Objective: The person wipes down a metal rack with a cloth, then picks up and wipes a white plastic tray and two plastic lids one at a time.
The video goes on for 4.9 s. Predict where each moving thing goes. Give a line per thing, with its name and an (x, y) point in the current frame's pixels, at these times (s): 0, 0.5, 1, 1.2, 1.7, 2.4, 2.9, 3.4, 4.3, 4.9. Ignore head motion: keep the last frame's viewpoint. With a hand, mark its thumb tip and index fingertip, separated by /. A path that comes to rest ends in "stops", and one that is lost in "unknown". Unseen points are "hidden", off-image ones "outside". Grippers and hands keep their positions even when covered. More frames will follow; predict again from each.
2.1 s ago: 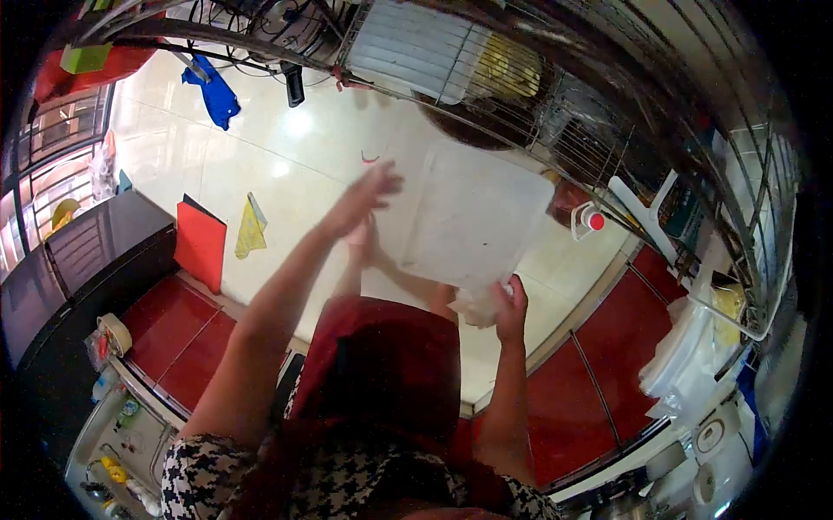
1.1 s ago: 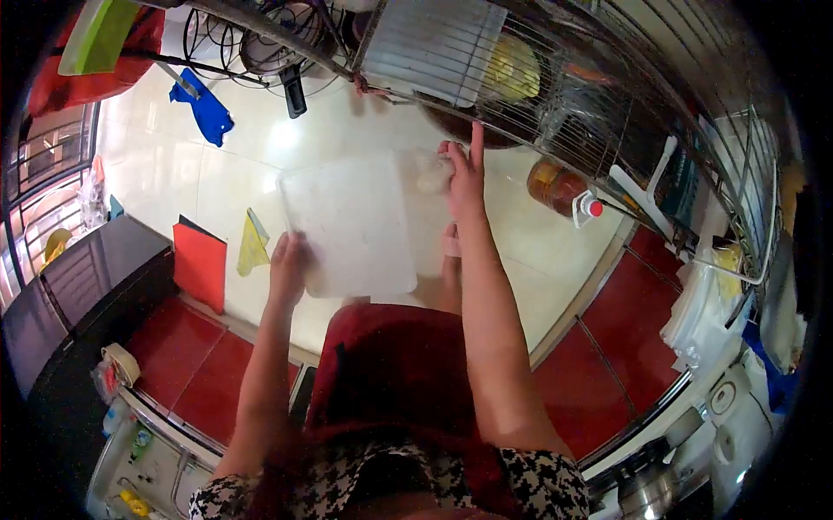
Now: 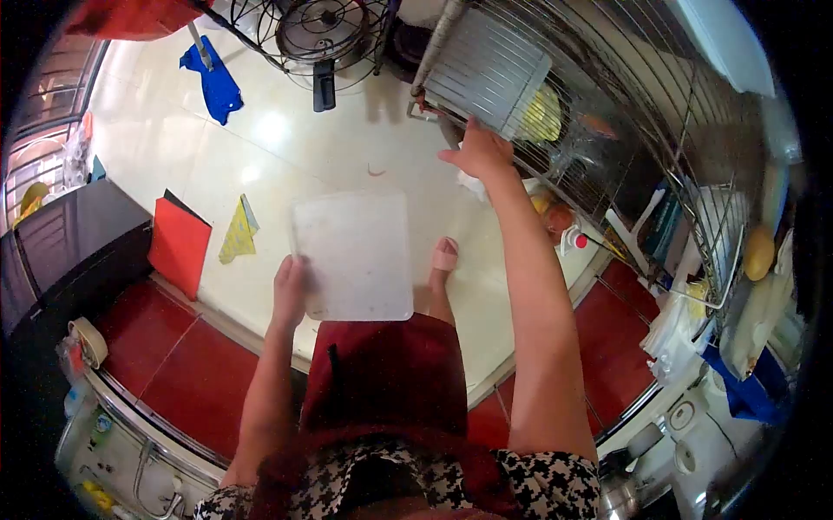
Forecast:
translucent white plastic lid: (353, 256) (341, 260) (342, 258) (344, 258) (345, 253) (350, 254) (351, 259) (359, 257) (384, 267) (359, 281)
crumpled white cloth: (474, 183) (476, 181) (478, 177) (472, 176) (493, 182) (529, 107) (526, 100) (534, 100) (480, 208) (471, 212)
left hand: (299, 260)/(308, 261) (291, 266)/(300, 267) (291, 265)/(300, 267) (292, 266)/(302, 268) (293, 261)/(304, 263) (299, 265)/(309, 267) (305, 272)/(315, 274) (313, 272)/(321, 273) (343, 285)/(352, 286) (324, 295)/(332, 295)
right hand: (444, 156)/(477, 121) (444, 154)/(475, 119) (444, 152)/(467, 117) (437, 151)/(464, 116) (459, 159)/(483, 140) (515, 66)/(520, 44) (485, 78)/(511, 52) (498, 72)/(518, 59) (495, 177)/(503, 165) (481, 180)/(510, 165)

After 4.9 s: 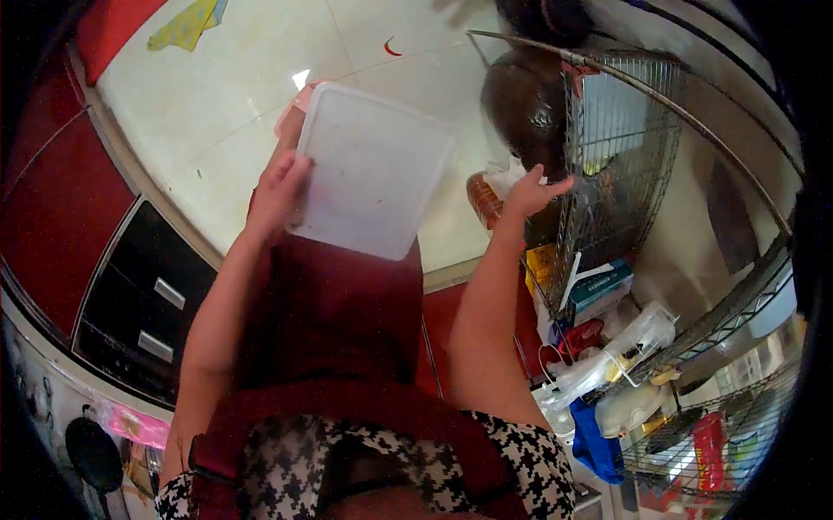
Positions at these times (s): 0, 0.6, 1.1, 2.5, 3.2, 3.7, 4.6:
translucent white plastic lid: (368, 170) (386, 159) (382, 156) (434, 183) (452, 196) (447, 201) (429, 193)
crumpled white cloth: (508, 178) (507, 172) (532, 136) (575, 193) (575, 207) (585, 227) (567, 216)
left hand: (305, 160)/(314, 166) (320, 146)/(328, 155) (317, 140)/(326, 146) (381, 147)/(384, 149) (404, 161)/(404, 170) (400, 166)/(402, 173) (384, 172)/(383, 181)
right hand: (545, 166)/(576, 178) (547, 163)/(574, 177) (566, 151)/(572, 166) (607, 181)/(601, 179) (594, 188)/(598, 166) (598, 203)/(602, 179) (572, 190)/(580, 181)

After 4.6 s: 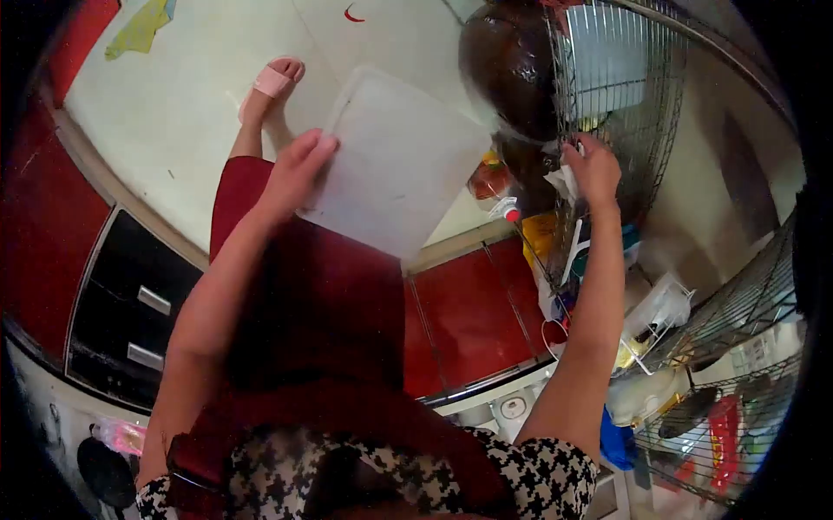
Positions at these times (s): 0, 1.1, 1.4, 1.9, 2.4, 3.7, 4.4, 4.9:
translucent white plastic lid: (391, 161) (412, 101) (411, 103) (421, 104) (436, 112) (435, 103) (442, 113) (445, 121)
crumpled white cloth: (564, 179) (549, 163) (521, 153) (492, 131) (511, 121) (600, 160) (590, 170) (587, 187)
left hand: (332, 141)/(335, 153) (377, 90)/(379, 98) (377, 92)/(378, 100) (382, 91)/(379, 101) (393, 89)/(392, 97) (401, 78)/(398, 88) (410, 88)/(408, 96) (417, 96)/(413, 104)
right hand: (568, 148)/(576, 137) (562, 133)/(573, 131) (550, 146)/(569, 141) (524, 123)/(564, 129) (533, 113)/(568, 129) (621, 121)/(626, 133) (595, 163)/(601, 146) (586, 155)/(590, 134)

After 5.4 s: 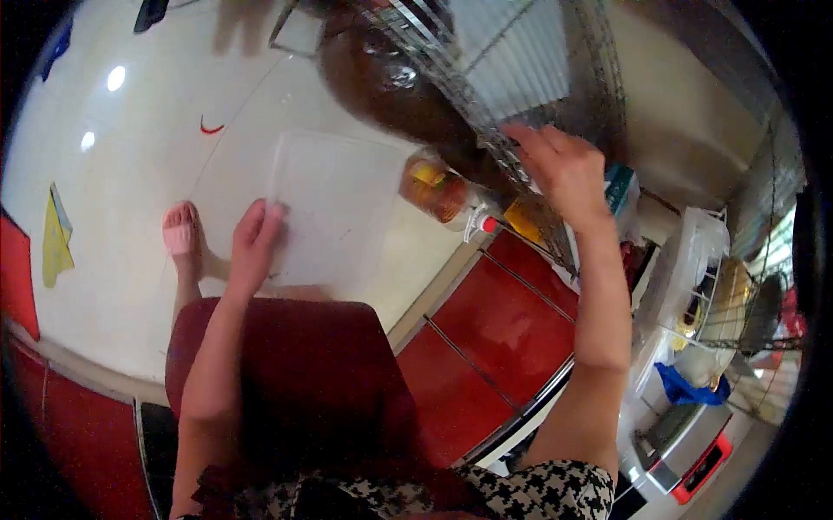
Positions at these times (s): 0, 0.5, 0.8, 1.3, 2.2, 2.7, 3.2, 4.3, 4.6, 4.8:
translucent white plastic lid: (333, 216) (314, 209) (314, 206) (319, 199) (333, 209) (322, 199) (308, 196) (301, 199) (305, 201) (309, 204)
translucent white plastic lid: (513, 55) (513, 55) (513, 55) (513, 55) (513, 55) (513, 55) (513, 55) (512, 64) (521, 82) (533, 96)
crumpled white cloth: (496, 225) (441, 262) (407, 199) (405, 186) (410, 197) (477, 215) (490, 76) (505, 54) (509, 66) (509, 71)
left hand: (277, 210)/(285, 214) (271, 215)/(278, 220) (269, 212)/(276, 217) (274, 203)/(281, 210) (277, 206)/(283, 212) (268, 198)/(276, 207) (255, 203)/(265, 207) (249, 207)/(258, 215) (253, 207)/(261, 213) (256, 206)/(265, 213)
right hand: (532, 156)/(517, 133) (466, 209)/(485, 160) (446, 168)/(490, 148) (431, 143)/(483, 136) (462, 152)/(487, 134) (526, 167)/(534, 132) outside outside outside/(499, 16) (476, 9)/(504, 29)

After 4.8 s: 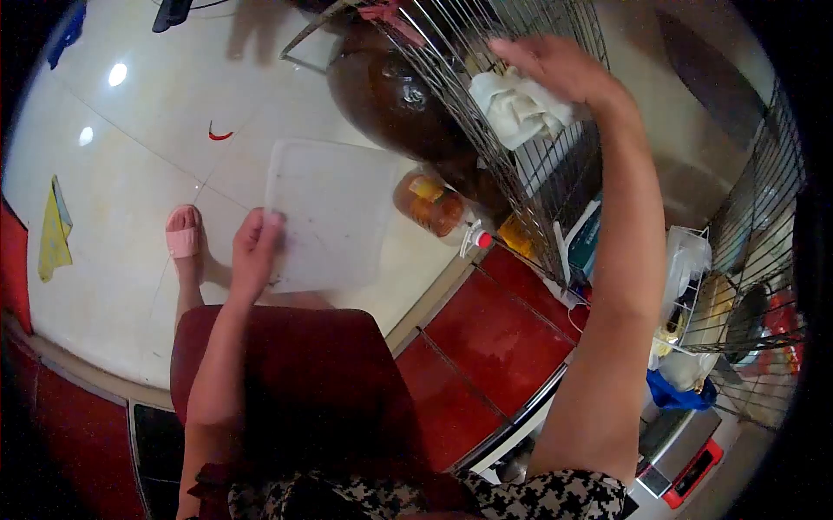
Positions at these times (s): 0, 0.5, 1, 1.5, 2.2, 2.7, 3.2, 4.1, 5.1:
translucent white plastic lid: (327, 217) (337, 221) (339, 220) (337, 213) (333, 209) (337, 208) (333, 212) hidden (344, 220)
translucent white plastic lid: (536, 127) (549, 112) (535, 114) (538, 115) (545, 133) (538, 142) (542, 138) (539, 139) (533, 148)
crumpled white cloth: (518, 107) (571, 188) (573, 131) (574, 129) (578, 125) (579, 117) (580, 117) (576, 123) (582, 153)
right hand: (496, 51)/(515, 65) (575, 164)/(571, 137) (588, 93)/(586, 72) (558, 69)/(580, 63) (576, 59)/(568, 67) (568, 57)/(565, 79) (569, 62)/(567, 79) (566, 69)/(562, 79) (610, 119)/(608, 117)

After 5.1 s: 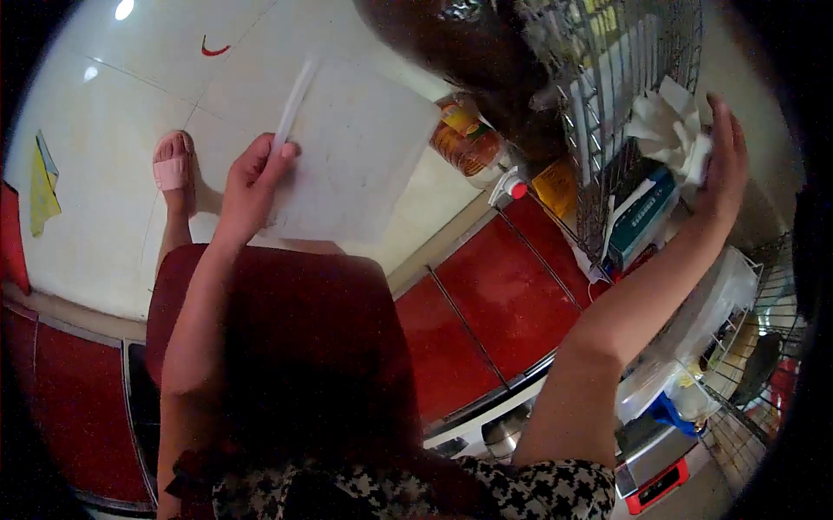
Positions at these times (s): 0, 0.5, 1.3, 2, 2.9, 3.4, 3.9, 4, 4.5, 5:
translucent white plastic lid: (349, 153) (428, 238) (434, 242) (422, 221) (410, 240) (419, 250) (408, 235) (405, 228) (297, 354) (162, 477)
translucent white plastic lid: (612, 94) (612, 94) (612, 94) (612, 94) (612, 94) (609, 110) (581, 150) (579, 159) (524, 243) (506, 368)
crumpled white cloth: (670, 130) (537, 238) (536, 173) (528, 182) (534, 191) (537, 192) (521, 233) (516, 245) (481, 318) (512, 401)
left hand: (288, 147)/(293, 158) (379, 201)/(376, 179) (522, 151)/(571, 92) (525, 118)/(538, 93) (518, 112)/(539, 88) (516, 111)/(547, 89) (514, 108)/(582, 95) (518, 114)/(585, 107) (238, 268)/(211, 245) unknown
right hand: (716, 105)/(706, 99) (574, 233)/(577, 221) (577, 179)/(567, 155) (578, 187)/(580, 182) (575, 185)/(577, 175) (578, 189)/(571, 179) (561, 230)/(566, 221) (553, 239)/(560, 230) (515, 305)/(520, 289) (557, 375)/(562, 357)

